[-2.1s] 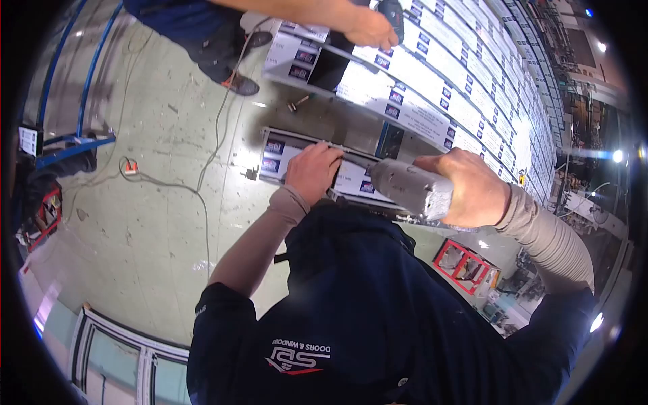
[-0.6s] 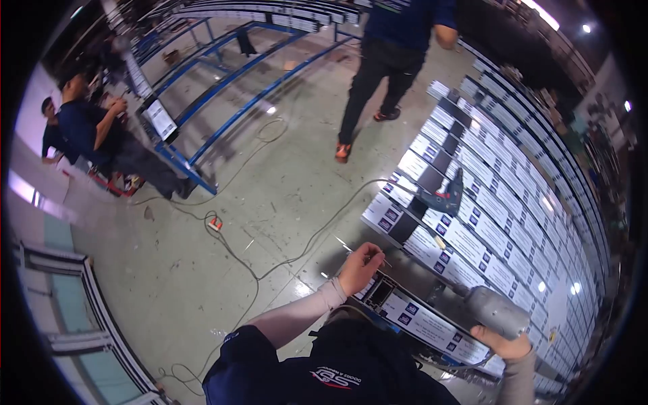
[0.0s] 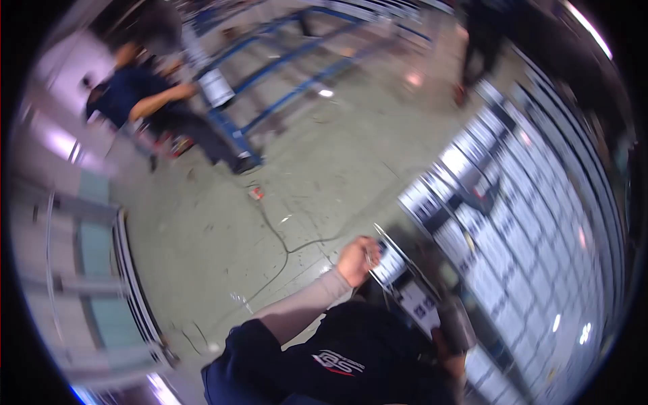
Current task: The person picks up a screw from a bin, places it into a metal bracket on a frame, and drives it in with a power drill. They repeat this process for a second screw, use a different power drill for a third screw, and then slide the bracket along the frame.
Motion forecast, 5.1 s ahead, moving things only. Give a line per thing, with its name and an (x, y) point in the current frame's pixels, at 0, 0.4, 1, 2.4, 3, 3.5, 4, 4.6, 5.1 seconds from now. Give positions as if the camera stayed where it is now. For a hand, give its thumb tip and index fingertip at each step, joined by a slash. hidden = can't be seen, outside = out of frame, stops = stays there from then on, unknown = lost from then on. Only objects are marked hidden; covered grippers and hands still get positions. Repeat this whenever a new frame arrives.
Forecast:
silver pneumatic screwdriver: (456, 324) (448, 360) outside outside outside (551, 374) (559, 346) stops
left hand: (370, 239)/(373, 241) (429, 308)/(427, 313) outside outside outside (537, 394)/(529, 392) (550, 364)/(545, 359) (546, 365)/(542, 363) unknown
right hand: (436, 325)/(441, 307) (439, 368)/(451, 354) outside outside outside outside outside outside unknown

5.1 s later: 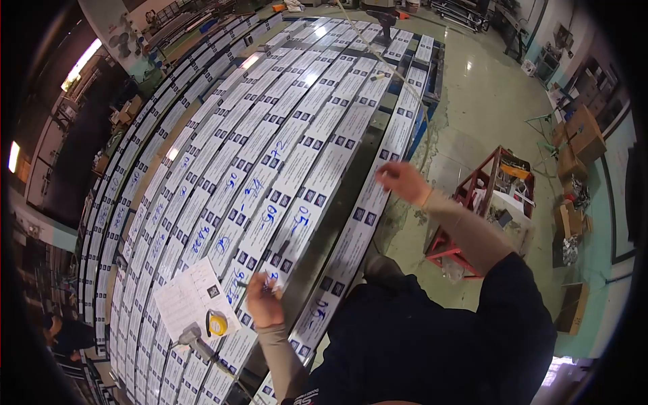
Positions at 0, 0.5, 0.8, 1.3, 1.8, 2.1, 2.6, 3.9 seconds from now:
black and red cordless drill: (385, 20) (385, 20) hidden hidden hidden (199, 296) outside outside
left hand: (255, 281)/(260, 278) (325, 206)/(330, 207) (375, 297)/(381, 304) unknown
right hand: (379, 177)/(379, 177) (393, 27)/(401, 21) (384, 23)/(390, 13) unknown

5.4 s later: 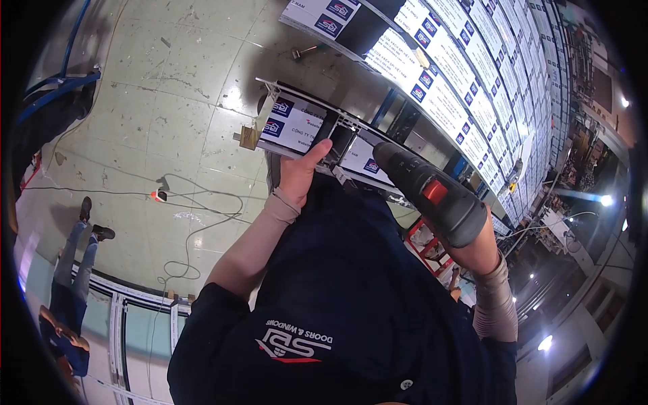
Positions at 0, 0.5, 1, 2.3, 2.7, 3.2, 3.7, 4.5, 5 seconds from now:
black and red cordless drill: (430, 192) (408, 179) (404, 177) (397, 172) (396, 171) (391, 172) (387, 172) (518, 217) (417, 229)
left hand: (329, 145)/(319, 129) (328, 144)/(318, 129) (328, 144)/(318, 130) (326, 143)/(318, 131) (327, 142)/(318, 131) (327, 144)/(320, 130) (329, 146)/(323, 133) (303, 148)/(303, 149) (304, 154)/(298, 159)
right hand: (432, 228)/(437, 203) (418, 207)/(423, 187) (419, 202)/(423, 184) (403, 199)/(414, 171) (406, 191)/(415, 167) (412, 184)/(417, 162) (419, 181)/(423, 159) (498, 250)/(505, 228) (428, 247)/(436, 235)

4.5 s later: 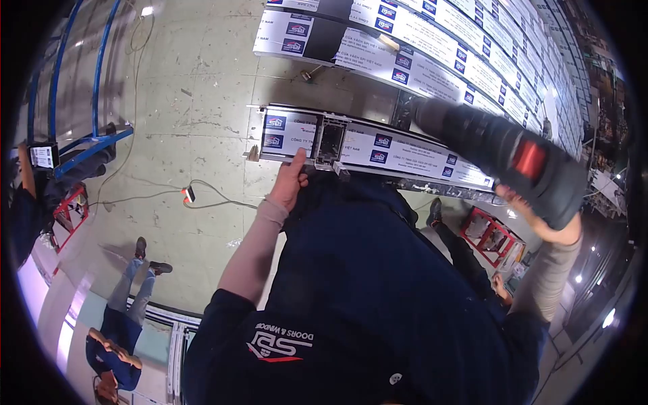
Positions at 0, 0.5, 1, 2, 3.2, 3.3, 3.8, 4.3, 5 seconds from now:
black and red cordless drill: (511, 157) (406, 199) (386, 194) (355, 184) (350, 181) (349, 180) (347, 182) (404, 195) (502, 44)
left hand: (303, 152)/(309, 155) (303, 157)/(303, 163) (293, 154)/(296, 158) (293, 142)/(293, 139) (293, 142)/(292, 137) (293, 142)/(291, 135) (293, 141)/(290, 134) (294, 142)/(291, 135) (316, 181)/(319, 173)
right hand: (502, 203)/(496, 172) (421, 215)/(428, 202) (399, 210)/(406, 191) (366, 189)/(369, 170) (371, 171)/(368, 155) (371, 168)/(369, 154) (372, 162)/(372, 152) (424, 207)/(413, 166) (470, 38)/(475, 35)

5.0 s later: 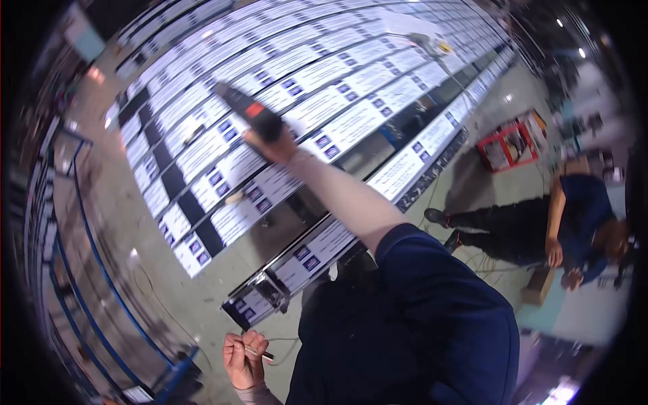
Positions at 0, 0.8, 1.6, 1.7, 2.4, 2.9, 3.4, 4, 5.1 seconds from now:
silver pneumatic screwdriver: (421, 40) (421, 40) (431, 194) (399, 244) (311, 325) (285, 350) (233, 326) (215, 322) (222, 334)
long silver screw: (250, 350) hidden (289, 285) (260, 302) (237, 309) (255, 294) (243, 291) (223, 297) (246, 300)
left hand: (240, 341)/(241, 335) (391, 200)/(393, 202) (293, 287)/(298, 282) (249, 305)/(256, 301) (226, 311)/(234, 308) (250, 292)/(261, 291) (260, 285)/(267, 279) (259, 291)/(254, 293) (247, 306)/(247, 298)
right hand: (244, 140)/(247, 128) (418, 54)/(424, 48) (426, 214)/(420, 204) (402, 261)/(391, 246) (338, 321)/(330, 305) (337, 336)/(319, 324) (291, 331)/(276, 300) (263, 316)/(253, 295) (278, 334)/(271, 321)

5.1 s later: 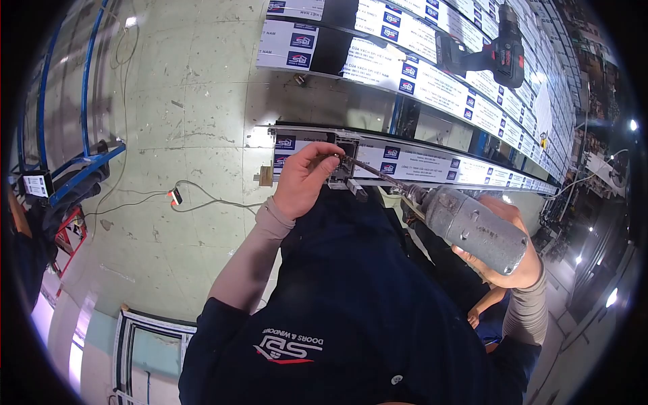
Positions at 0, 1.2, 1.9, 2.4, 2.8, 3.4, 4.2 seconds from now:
silver pneumatic screwdriver: (474, 229) (485, 245) (445, 222) (436, 221) (422, 208) (404, 185) (410, 169)
long silver screw: (337, 155) (351, 180) (346, 147) (340, 147) (336, 147) hidden hidden
left hand: (333, 162)/(338, 154) (345, 177)/(351, 174) (341, 148)/(356, 150) (339, 150)/(352, 151) (337, 149)/(350, 149) (356, 199)/(361, 185) (375, 237)/(389, 213)
right hand: (457, 249)/(467, 233) (464, 265)/(474, 243) (446, 249)/(449, 208) (437, 249)/(441, 200) (426, 236)/(429, 191) (424, 208)/(414, 170) (437, 200)/(427, 169)

